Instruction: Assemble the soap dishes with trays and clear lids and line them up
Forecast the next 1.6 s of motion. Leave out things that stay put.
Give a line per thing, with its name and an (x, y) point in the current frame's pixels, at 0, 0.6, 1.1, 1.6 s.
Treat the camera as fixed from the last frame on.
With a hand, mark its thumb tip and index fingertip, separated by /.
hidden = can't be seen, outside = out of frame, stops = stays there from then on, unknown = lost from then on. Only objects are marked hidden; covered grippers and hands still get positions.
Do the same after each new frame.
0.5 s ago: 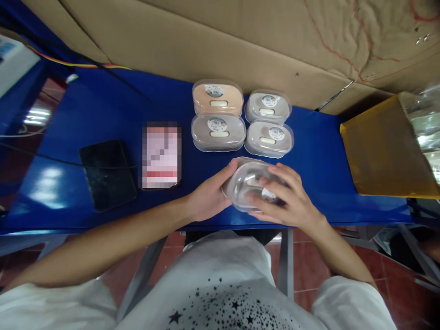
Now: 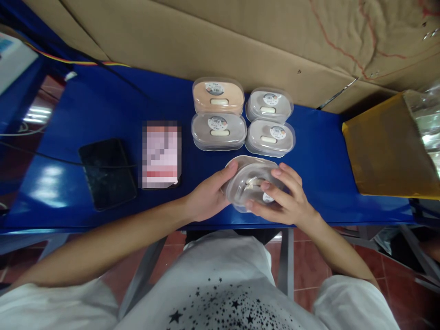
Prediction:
stack of grey soap dishes with clear lids: (253, 185) (248, 175) (252, 182) (251, 171)
left hand: (237, 156)/(262, 170) (229, 145)/(259, 157) (229, 155)/(261, 170) (230, 151)/(254, 171)
right hand: (248, 201)/(240, 209) (246, 201)/(238, 194) (253, 218)/(247, 193) (263, 199)/(252, 154)

